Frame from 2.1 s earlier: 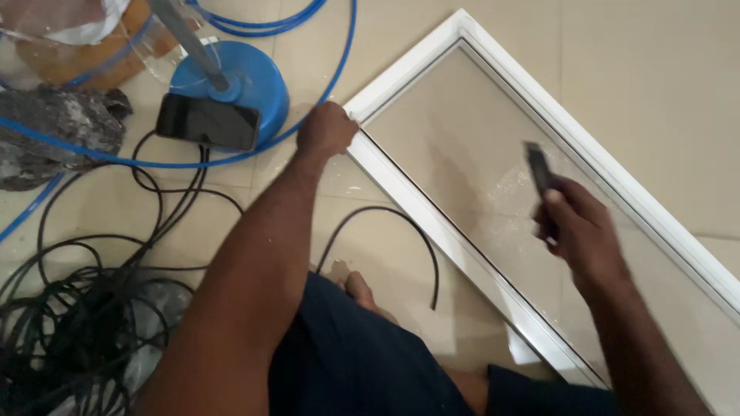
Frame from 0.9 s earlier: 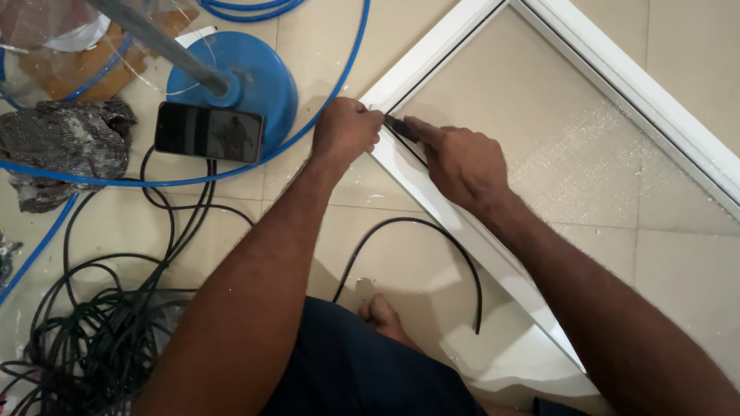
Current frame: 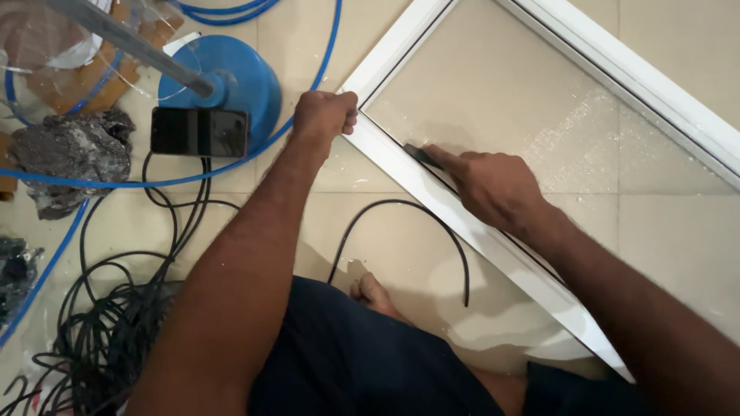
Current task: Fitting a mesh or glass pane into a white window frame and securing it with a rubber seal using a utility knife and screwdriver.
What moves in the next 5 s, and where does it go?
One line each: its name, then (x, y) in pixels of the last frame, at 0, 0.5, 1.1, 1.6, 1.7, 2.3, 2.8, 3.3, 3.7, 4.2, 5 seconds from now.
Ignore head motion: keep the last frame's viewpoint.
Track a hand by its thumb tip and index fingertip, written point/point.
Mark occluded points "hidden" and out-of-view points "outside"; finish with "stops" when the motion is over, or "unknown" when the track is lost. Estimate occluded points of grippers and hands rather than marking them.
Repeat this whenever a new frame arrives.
white window frame with mesh: (613, 196) (618, 206) (603, 206) (617, 209) (619, 209) (618, 240) (647, 254) (627, 230) (630, 230) (622, 219) (632, 229)
black utility knife with orange end: (437, 164) (431, 151) (419, 156) (440, 177) (468, 201) (573, 238) (616, 291) (516, 183) (489, 184) (495, 193) (593, 255)
left hand: (354, 101)/(353, 114) (373, 131)/(369, 140) (372, 130)/(370, 139) (365, 129)/(360, 138) (361, 125)/(358, 132) (426, 157)/(416, 169) (454, 169)/(442, 173) (440, 160)/(433, 168) (446, 156)/(434, 172) (441, 156)/(435, 168) (466, 155)/(463, 171)
right hand: (448, 171)/(429, 144) (442, 164)/(427, 132) (429, 165)/(411, 141) (455, 179)/(428, 154) (485, 206)/(456, 182) (583, 260)/(585, 218) (623, 317)/(631, 273) (522, 203)/(517, 166) (498, 195)/(482, 168) (510, 201)/(485, 173) (610, 278)/(594, 241)

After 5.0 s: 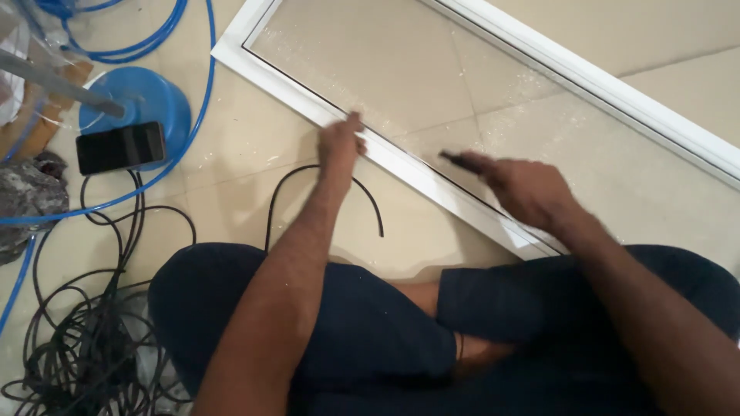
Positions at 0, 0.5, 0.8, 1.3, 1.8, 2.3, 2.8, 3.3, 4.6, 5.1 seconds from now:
white window frame with mesh: (491, 133) (496, 128) (494, 133) (498, 134) (495, 131) (496, 130) (499, 129) (496, 125) (512, 106) (535, 67)
black utility knife with orange end: (472, 164) (485, 156) (477, 160) (468, 156) (462, 157) (528, 207) (521, 192) (520, 195) (522, 211) (591, 154)
left hand: (359, 117)/(364, 132) (426, 151)/(422, 160) (415, 143)/(409, 152) (413, 145)/(410, 159) (413, 145)/(410, 158) (413, 142)/(412, 152) (483, 184)/(473, 197) (476, 186)/(467, 196) (390, 112)/(380, 119) (420, 133)/(424, 139)
right hand: (488, 178)/(471, 153) (494, 169)/(482, 141) (489, 170)/(473, 148) (480, 162)/(462, 145) (472, 160)/(452, 145) (555, 221)/(520, 192) (536, 203)/(516, 177) (537, 208)/(513, 182) (528, 202)/(503, 208) (593, 154)/(591, 149)

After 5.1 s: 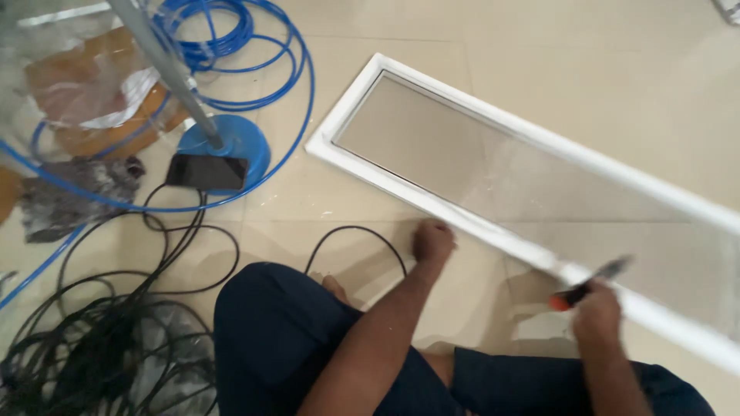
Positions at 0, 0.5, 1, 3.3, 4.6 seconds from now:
white window frame with mesh: (549, 202) (549, 171) (540, 160) (502, 229) (452, 236)
black utility knife with orange end: (590, 285) (602, 280) (583, 258) hidden hidden
left hand: (449, 227)/(451, 233) (370, 190)/(351, 181) (377, 210)/(374, 209) (570, 375)/(597, 348) (491, 325)/(482, 306)
right hand: (592, 286)/(590, 282) (611, 277)/(603, 274) (591, 257)/(582, 253) unknown

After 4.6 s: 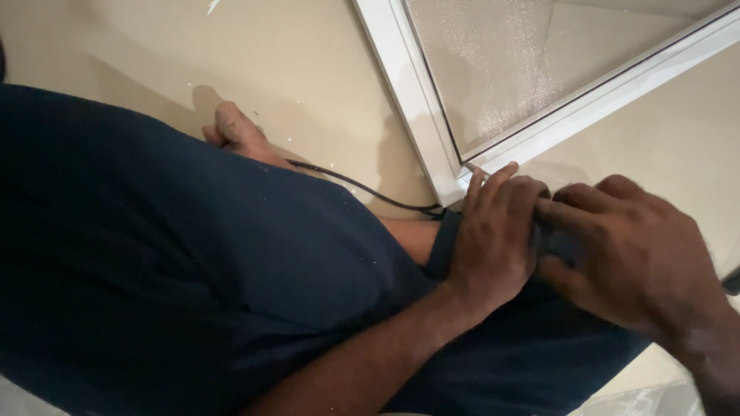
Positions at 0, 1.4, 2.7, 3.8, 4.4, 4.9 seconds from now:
white window frame with mesh: (549, 52) (556, 39) (577, 30) outside outside outside
blue-handled scissors: (541, 225) (539, 205) (547, 191) outside outside outside
left hand: (542, 220)/(542, 191) (549, 213)/(539, 185) (541, 206)/(543, 174) (453, 101)/(381, 69) (468, 105)/(385, 66) (474, 113)/(386, 66)
right hand: (547, 264)/(551, 209) (547, 226)/(553, 194) (562, 210)/(561, 194) (471, 21)/outside outside outside

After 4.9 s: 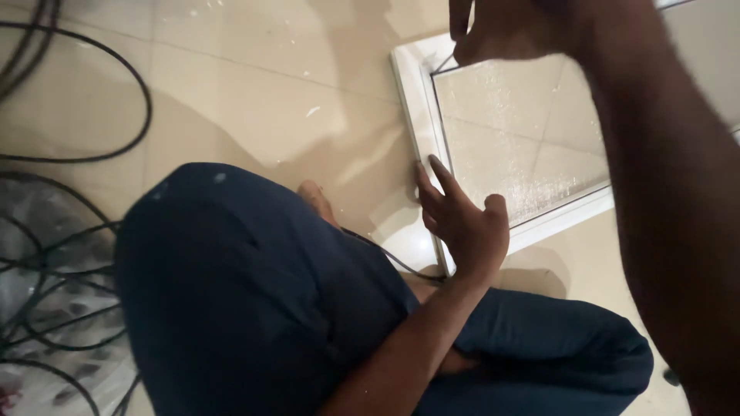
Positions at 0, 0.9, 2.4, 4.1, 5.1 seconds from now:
white window frame with mesh: (578, 121) (677, 85) (653, 118) (640, 206) (640, 206)
blue-handled scissors: (458, 49) (495, 105) (710, 252) outside outside
left hand: (491, 200)/(428, 157) (500, 201)/(436, 165) (476, 205)/(443, 170) outside/(725, 329) (393, 109)/(375, 104)
right hand: (464, 65)/(470, 35) (506, 125)/(501, 97) (655, 266)/(684, 237) (508, 309)/(525, 273) outside

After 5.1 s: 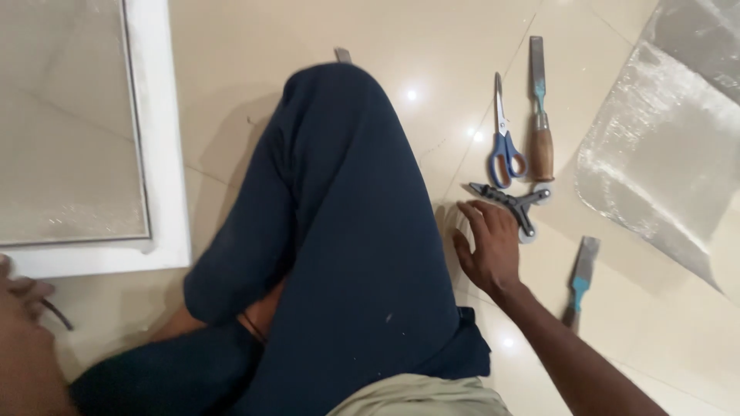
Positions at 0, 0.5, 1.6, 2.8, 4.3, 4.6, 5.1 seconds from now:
white window frame with mesh: (64, 104) (71, 12) outside outside outside outside outside
black utility knife with orange end: (343, 58) (383, 64) hidden outside outside outside outside
left hand: (30, 271)/(36, 275) (104, 269)/(113, 277) outside outside outside outside outside
right hand: (453, 234)/(458, 200) (349, 143)/(349, 104) (277, 203)/(256, 175) outside outside outside (12, 257)/outside

